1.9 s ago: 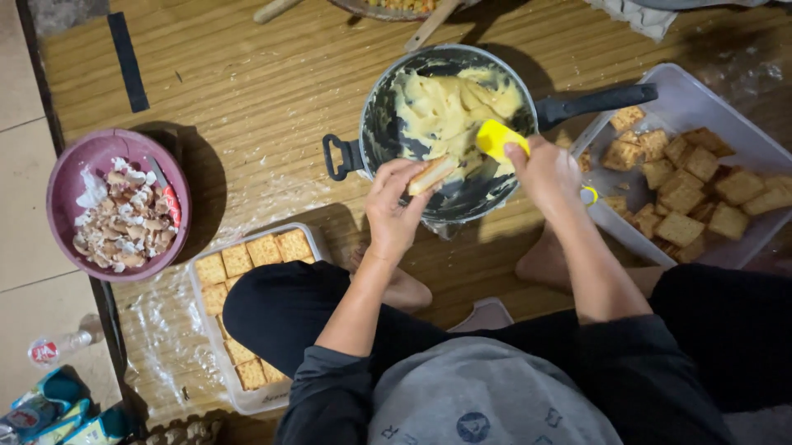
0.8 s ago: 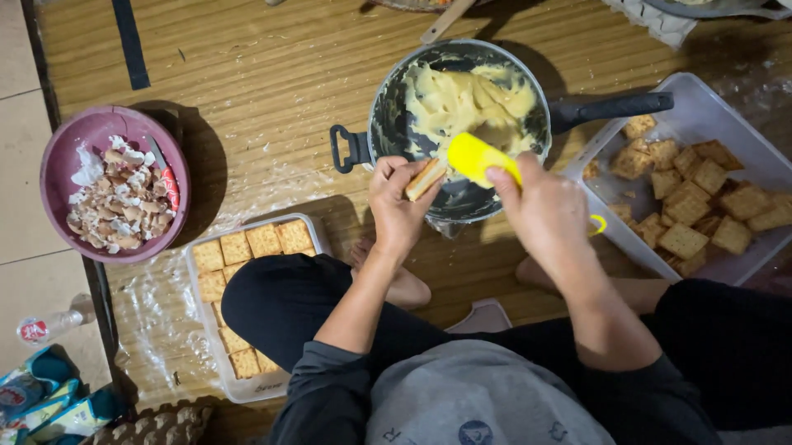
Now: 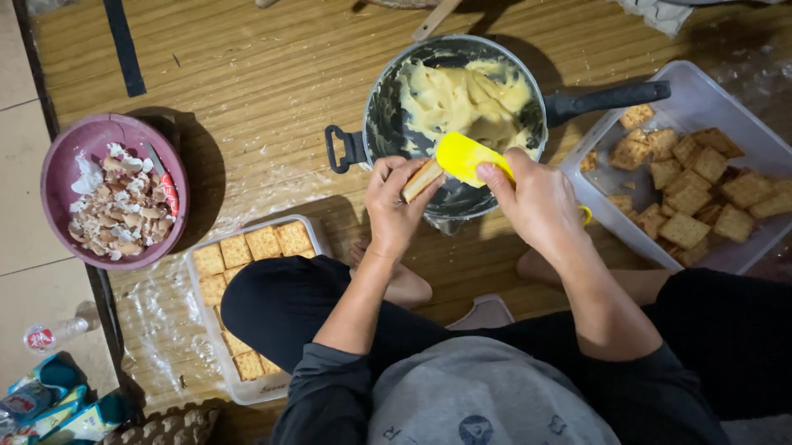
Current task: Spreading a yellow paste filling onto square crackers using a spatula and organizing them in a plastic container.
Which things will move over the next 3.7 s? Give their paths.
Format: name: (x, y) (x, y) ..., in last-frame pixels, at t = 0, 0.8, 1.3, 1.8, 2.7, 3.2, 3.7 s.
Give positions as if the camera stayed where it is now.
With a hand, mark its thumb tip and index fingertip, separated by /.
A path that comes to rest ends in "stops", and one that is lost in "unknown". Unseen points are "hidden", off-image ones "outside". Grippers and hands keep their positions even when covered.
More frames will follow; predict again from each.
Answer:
yellow spatula: (495, 172) (498, 166) (550, 167) (498, 148) (501, 156) (476, 180) (553, 159)
filled cracker sandwich: (422, 180) (433, 174) (411, 174) (423, 168) (419, 171) (417, 178) (408, 169)
left hand: (442, 179)/(426, 161) (438, 180)/(424, 173) (388, 164)/(405, 160) (425, 177)/(410, 158) (435, 178)/(419, 165) (427, 178)/(416, 167) (423, 175)/(403, 163)
right hand: (485, 170)/(506, 174) (489, 164)/(507, 166) (551, 171)/(559, 172) (484, 171)/(508, 130) (484, 170)/(508, 154) (463, 186)/(487, 182) (550, 162)/(558, 166)

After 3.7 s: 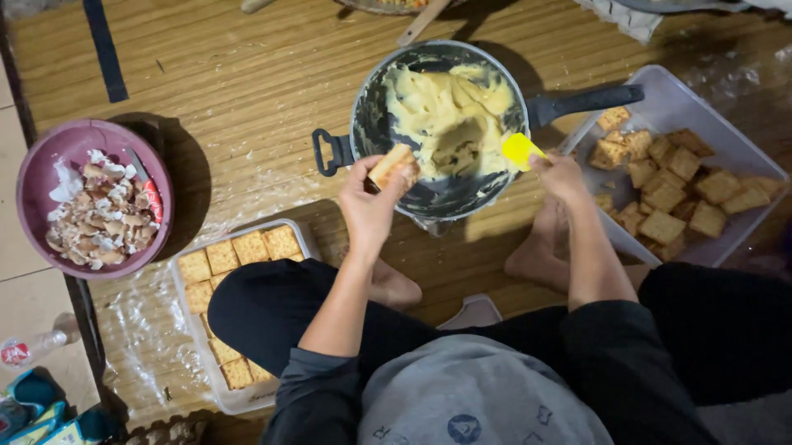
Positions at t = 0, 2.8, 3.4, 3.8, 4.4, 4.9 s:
yellow spatula: (535, 158) (692, 58) outside outside (609, 127) (532, 109)
square cracker: hidden hidden hidden hidden (572, 206) (386, 192)
left hand: (409, 173)/(389, 161) (201, 212)/(174, 203) (615, 171)/(618, 165) (605, 175)/(617, 149) (572, 207)/(574, 200) (388, 198)/(385, 192)
right hand: (532, 161)/(540, 165) (704, 71)/(732, 96) outside outside (605, 126)/(622, 116) (530, 112)/(532, 101)

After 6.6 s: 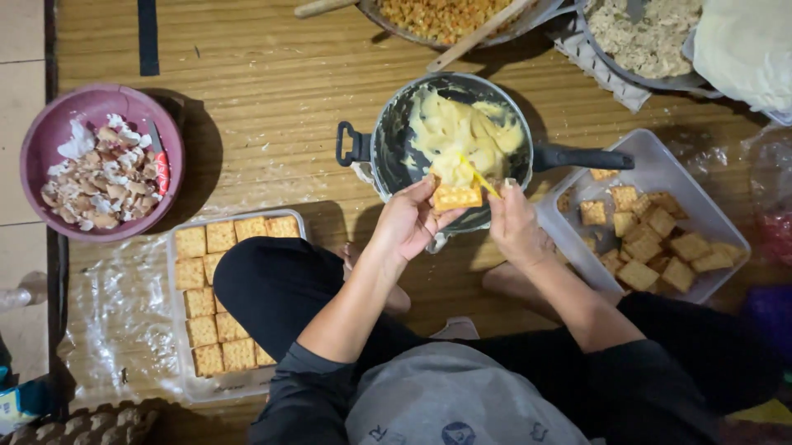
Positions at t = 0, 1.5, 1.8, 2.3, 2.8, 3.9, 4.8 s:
yellow spatula: (478, 177) (469, 174) (461, 180) (420, 195) (444, 143) (462, 164) (434, 173)
square cracker: (457, 195) (321, 143) (330, 148) (338, 145) (367, 153) (378, 151) (362, 144)
left hand: (433, 179)/(447, 176) (293, 152)/(309, 142) (302, 157)/(319, 147) (311, 152)/(327, 143) (342, 155)/(361, 148) (354, 157)/(368, 143) (340, 155)/(348, 136)
right hand: (490, 198)/(497, 195) (465, 174)/(477, 175) (453, 183)/(466, 183) (425, 191)/(427, 196) (444, 154)/(454, 162) (476, 172)/(480, 167) (445, 186)/(448, 174)

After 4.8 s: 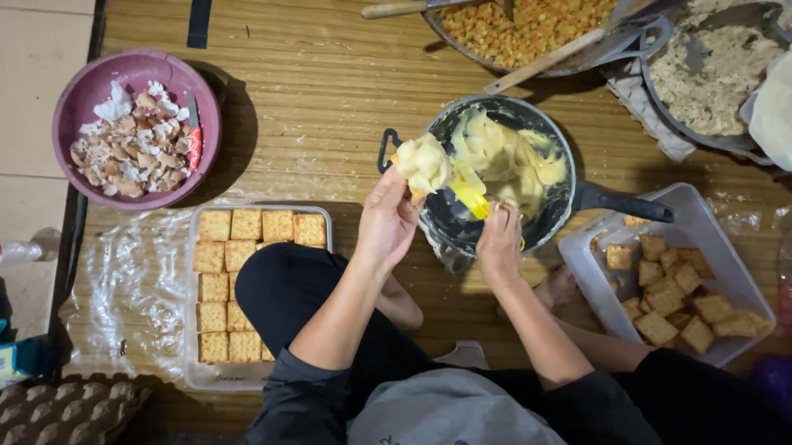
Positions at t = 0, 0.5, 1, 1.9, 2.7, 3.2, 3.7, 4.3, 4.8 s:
yellow spatula: (478, 201) (480, 213) (498, 219) (498, 219) (498, 219) hidden hidden hidden hidden
square cracker: (421, 167) (425, 183) (452, 182) (477, 185) (480, 192) (466, 196) (481, 206) (479, 211) (478, 212)
square cracker: hidden hidden hidden (666, 248) (574, 186) (492, 205) (489, 216) (484, 219) (483, 218)
left hand: (397, 175)/(407, 156) (406, 181)/(413, 167) (436, 187)/(435, 170) (442, 191)/(455, 177) (423, 166)/(467, 179) (456, 191)/(464, 187) (491, 222)/(475, 190) (487, 223)/(476, 198) (483, 219)/(471, 201)
right hand: (488, 217)/(493, 205) (512, 207)/(518, 198) (638, 269)/(647, 267) (669, 253)/(679, 260) (603, 189)/(605, 175) (503, 208)/(516, 195) (489, 223)/(503, 194) (483, 229)/(498, 205) (483, 221)/(491, 206)

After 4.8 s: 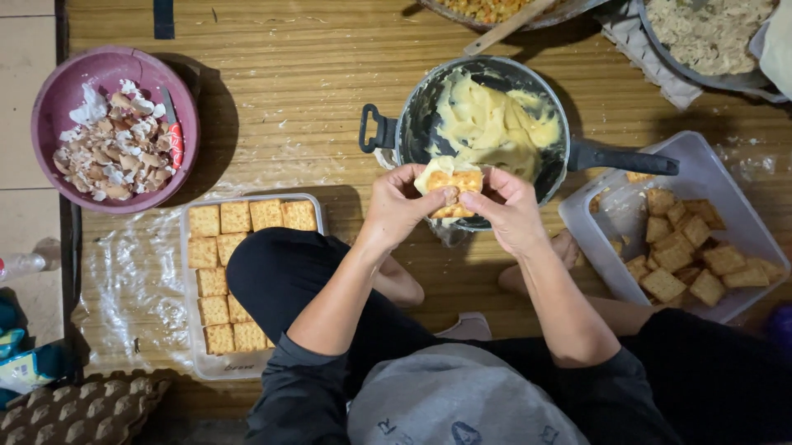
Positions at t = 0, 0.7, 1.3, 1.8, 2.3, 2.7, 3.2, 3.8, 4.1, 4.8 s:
yellow spatula: hidden (477, 189) (471, 175) (502, 178) (496, 181) (503, 162) (482, 188) (490, 186) (487, 188) (495, 184)
square cracker: (449, 187) (424, 179) (421, 172) (420, 167) (425, 169) (427, 170) (425, 180) (431, 181) (429, 185) (438, 182)
square cracker: (454, 193) (430, 186) (426, 178) (425, 173) (428, 173) (433, 173) (427, 184) (434, 185) (431, 189) (441, 186)
left hand: (454, 194)/(442, 176) (440, 186)/(428, 173) (439, 184)/(422, 164) (437, 180)/(381, 129) (439, 181)/(425, 163) (446, 185)/(429, 164) (435, 186)/(429, 168) (442, 189)/(434, 169) (441, 190)/(434, 172) (446, 190)/(443, 170)
right hand: (453, 196)/(463, 179) (491, 182)/(495, 171) (481, 194)/(487, 178) (494, 206)/(516, 165) (490, 209)/(511, 165) (507, 192)/(509, 178) (475, 193)/(491, 192) (485, 190)/(502, 190) (482, 192)/(496, 190) (494, 186)/(507, 184)

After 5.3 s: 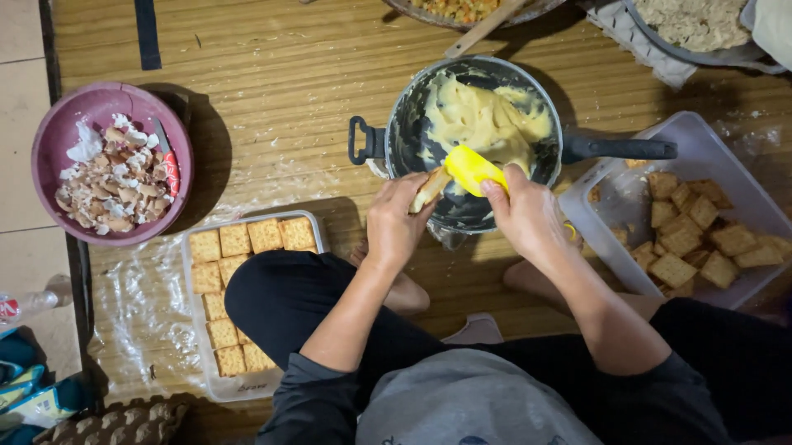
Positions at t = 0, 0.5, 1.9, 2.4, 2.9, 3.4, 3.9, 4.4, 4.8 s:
yellow spatula: (495, 183) (481, 189) (514, 181) (555, 214) (487, 198) (502, 188) (553, 201) (523, 196) (486, 189)
square cracker: (433, 193) (426, 194) (434, 191) (422, 189) (427, 196) (440, 198) (416, 186) (432, 187) (430, 195)
left hand: (437, 198)/(429, 179) (438, 201)/(417, 165) (442, 197)/(429, 179) (438, 194)/(420, 174) (444, 198)/(433, 179) (450, 203)/(441, 184) (432, 187)/(413, 175) (449, 196)/(431, 174) (448, 197)/(432, 179)
right hand: (487, 185)/(499, 182) (475, 191)/(486, 186) (504, 183)/(517, 185) (554, 213)/(569, 222) (480, 201)/(499, 199) (495, 187)/(511, 191) (552, 199)/(560, 206) (695, 164)/(707, 168) (477, 190)/(496, 191)

